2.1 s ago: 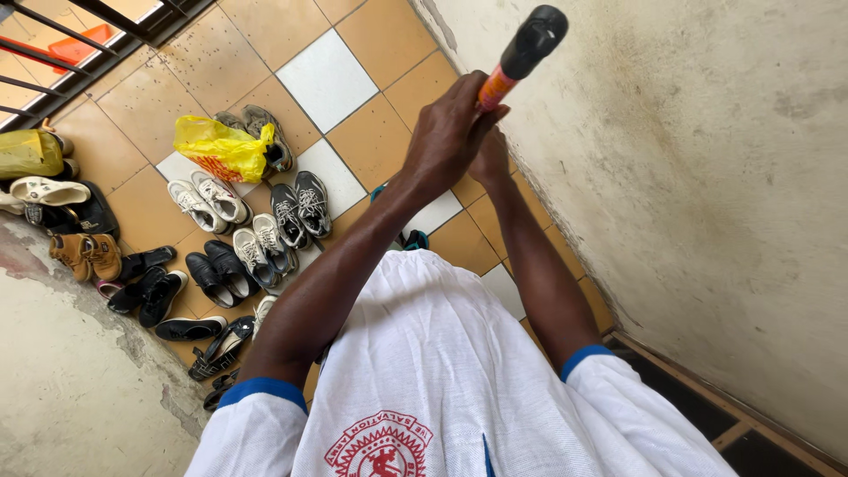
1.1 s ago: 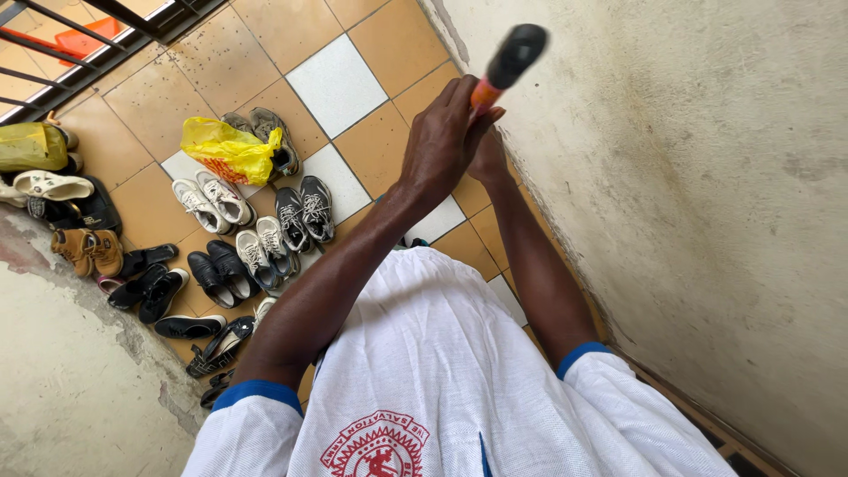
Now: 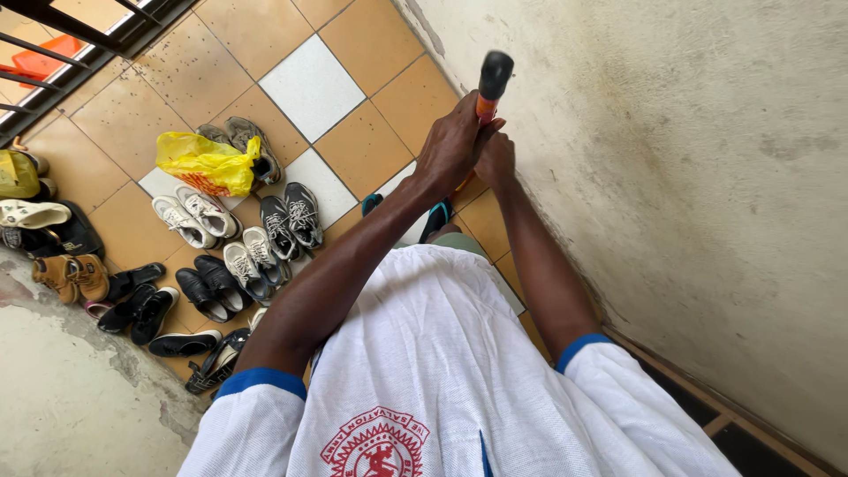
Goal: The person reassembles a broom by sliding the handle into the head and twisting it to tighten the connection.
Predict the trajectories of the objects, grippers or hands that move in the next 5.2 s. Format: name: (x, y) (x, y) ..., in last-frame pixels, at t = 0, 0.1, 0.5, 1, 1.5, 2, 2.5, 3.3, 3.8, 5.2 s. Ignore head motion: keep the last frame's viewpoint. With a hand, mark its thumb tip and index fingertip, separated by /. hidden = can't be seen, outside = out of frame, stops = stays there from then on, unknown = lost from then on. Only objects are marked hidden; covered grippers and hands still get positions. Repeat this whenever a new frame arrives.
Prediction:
red broom with black end cap: (485, 111) (490, 112) (508, 55) (536, 83) (521, 91) (493, 56) outside (464, 27) (423, 30) (423, 18)
left hand: (504, 124)/(488, 111) (508, 121)/(490, 111) (539, 73)/(521, 59) (570, 95)/(556, 87) (555, 69)/(543, 59) (526, 64)/(512, 50) (497, 10)/outside (485, 25)/(469, 10) (446, 12)/outside outside
right hand: (463, 139)/(475, 134) (454, 131)/(463, 121) (468, 115)/(479, 105) (500, 130)/(509, 127) (496, 127)/(507, 124) (465, 101)/(474, 94) (428, 73)/(433, 49) (424, 72)/(430, 51) (421, 61)/(429, 65) (412, 58)/(419, 54)

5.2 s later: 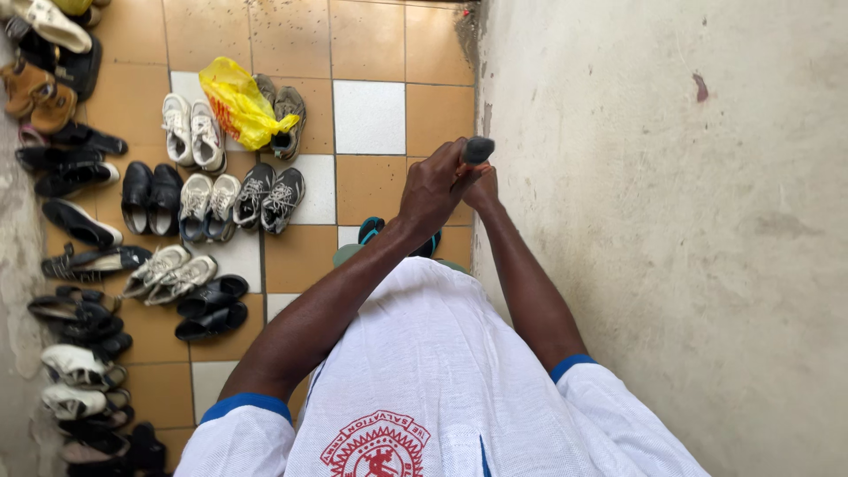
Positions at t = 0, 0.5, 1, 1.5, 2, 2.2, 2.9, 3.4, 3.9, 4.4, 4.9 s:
red broom with black end cap: (472, 156) (476, 179) (434, 181) (414, 180) (370, 187) (358, 189) (361, 190) (305, 174) (327, 174) (349, 163) (365, 164)
left hand: (487, 169)/(474, 148) (491, 192)/(484, 171) (445, 196)/(436, 184) (417, 202)/(406, 189) (365, 211)/(352, 196) (351, 219)/(335, 202) (352, 218)/(338, 203) (288, 219)/(264, 195) (309, 207)/(305, 176) (325, 202)/(313, 157) (347, 195)/(336, 148)
right hand: (449, 168)/(457, 169) (449, 181)/(452, 161) (411, 187)/(415, 172) (405, 183)/(412, 182) (359, 192)/(367, 186) (353, 199)/(361, 197) (344, 205)/(355, 194) (303, 207)/(306, 193) (289, 227)/(296, 204) (312, 193)/(317, 167) (315, 211)/(320, 185)

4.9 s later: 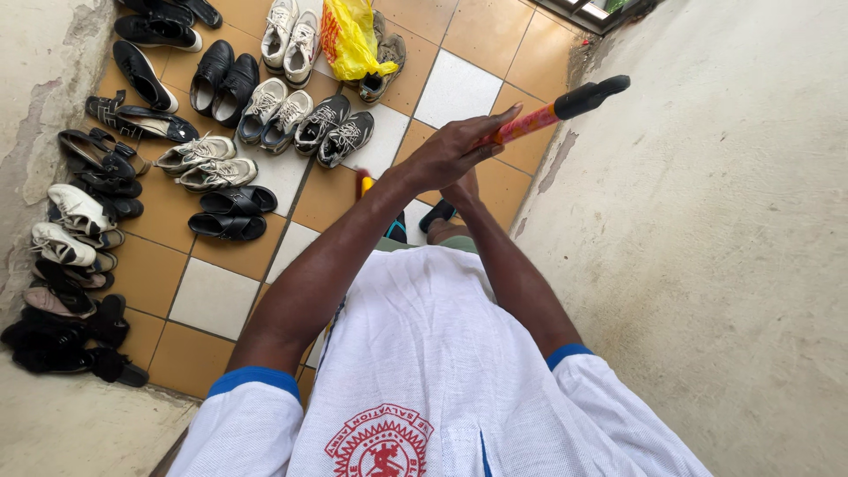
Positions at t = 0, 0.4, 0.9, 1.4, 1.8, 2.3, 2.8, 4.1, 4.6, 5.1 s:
red broom with black end cap: (509, 131) (545, 88) (561, 87) (582, 58) (571, 80) (593, 55) (593, 53) (581, 18) (566, 16) outside
left hand: (504, 149)/(520, 101) (555, 103)/(572, 38) (570, 99)/(583, 65) (597, 70)/(616, 19) (591, 89)/(598, 55) (609, 66)/(621, 29) (623, 63)/(615, 41) (642, 10)/outside (610, 6)/outside outside
right hand: (421, 158)/(434, 136) (459, 113)/(474, 91) (457, 127)/(462, 107) (484, 94)/(489, 73) (471, 117)/(479, 96) (495, 87)/(505, 68) (493, 92)/(501, 71) (506, 57)/(517, 42) (510, 95)/(517, 82) (510, 34)/(532, 26)

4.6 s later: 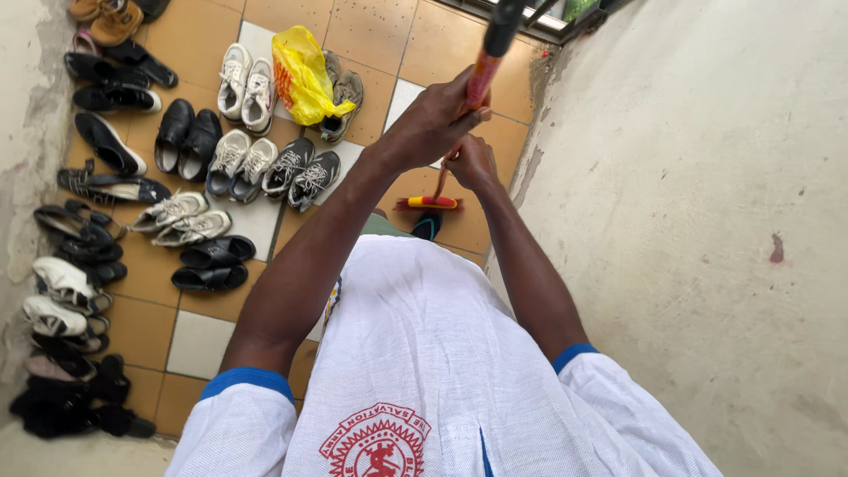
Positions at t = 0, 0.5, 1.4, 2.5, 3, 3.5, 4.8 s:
red broom with black end cap: (473, 99) (458, 88) (446, 79) (527, 127) (549, 126) (568, 182) (585, 141)
left hand: (493, 117)/(487, 93) (465, 98)/(462, 64) (443, 81)/(444, 56) (540, 139)/(547, 111) (573, 139)/(571, 119) (613, 180)/(623, 156) (643, 126)/(651, 102)
right hand: (443, 160)/(449, 146) (428, 110)/(451, 98) (420, 116)/(427, 123) (478, 155)/(492, 151) (483, 138)/(499, 125) (521, 199)/(532, 202) (541, 155)/(552, 159)

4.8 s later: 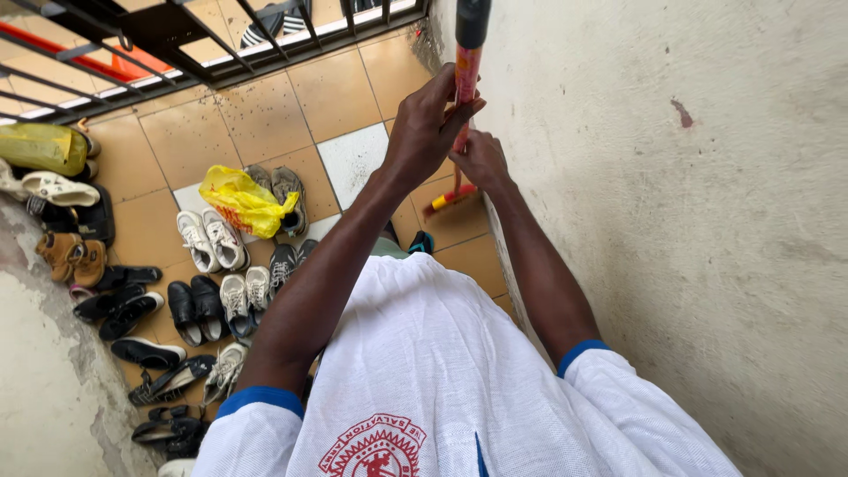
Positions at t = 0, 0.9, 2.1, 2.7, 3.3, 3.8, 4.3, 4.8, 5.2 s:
red broom with black end cap: (461, 130) (431, 63) (407, 40) (364, 28) (349, 79) (274, 103) (272, 163) (283, 170) (306, 161)
left hand: (479, 106)/(471, 83) (436, 57)/(425, 26) (417, 30)/outside (374, 13)/outside (355, 71)/(332, 51) (272, 116)/(231, 93) (256, 176)/(227, 159) (275, 212)/(229, 198) (305, 201)/(272, 194)
right hand: (445, 153)/(458, 148) (411, 95)/(418, 84) (404, 84)/(405, 74) (375, 87)/(366, 72) (353, 128)/(353, 123) (331, 167)/(323, 158) (300, 179)/(298, 168) (297, 206)/(292, 193) (322, 243)/(315, 232)

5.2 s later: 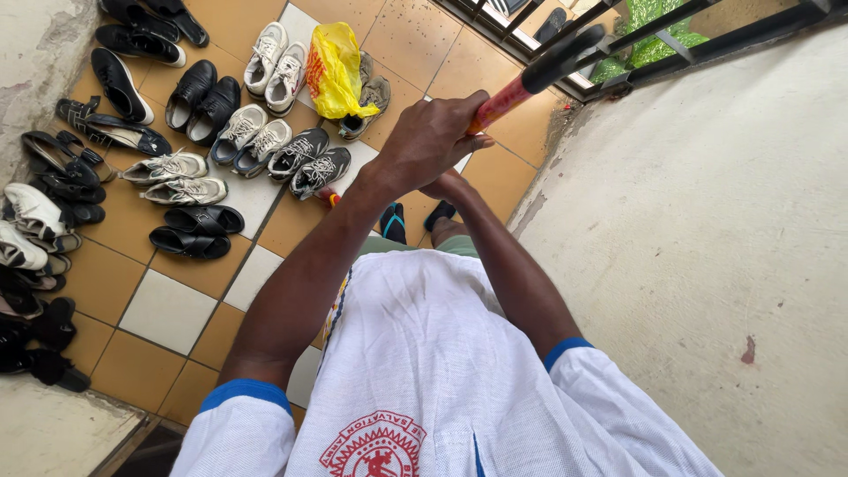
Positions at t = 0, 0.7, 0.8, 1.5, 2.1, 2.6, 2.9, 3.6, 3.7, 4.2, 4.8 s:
red broom with black end cap: (488, 113) (511, 82) (515, 74) (551, 66) (548, 59) outside outside outside outside outside outside
left hand: (494, 143)/(478, 112) (553, 87)/(530, 59) (560, 81)/(538, 54) (618, 66)/(607, 33) (622, 51)/(618, 20) outside outside outside outside outside (552, 29)/(547, 23)
right hand: (402, 172)/(403, 159) (442, 121)/(444, 101) (443, 123)/(442, 101) (481, 100)/(485, 81) (496, 84)/(503, 68) (545, 37)/(549, 22) (570, 4)/outside outside outside outside (566, 9)/(555, 9)

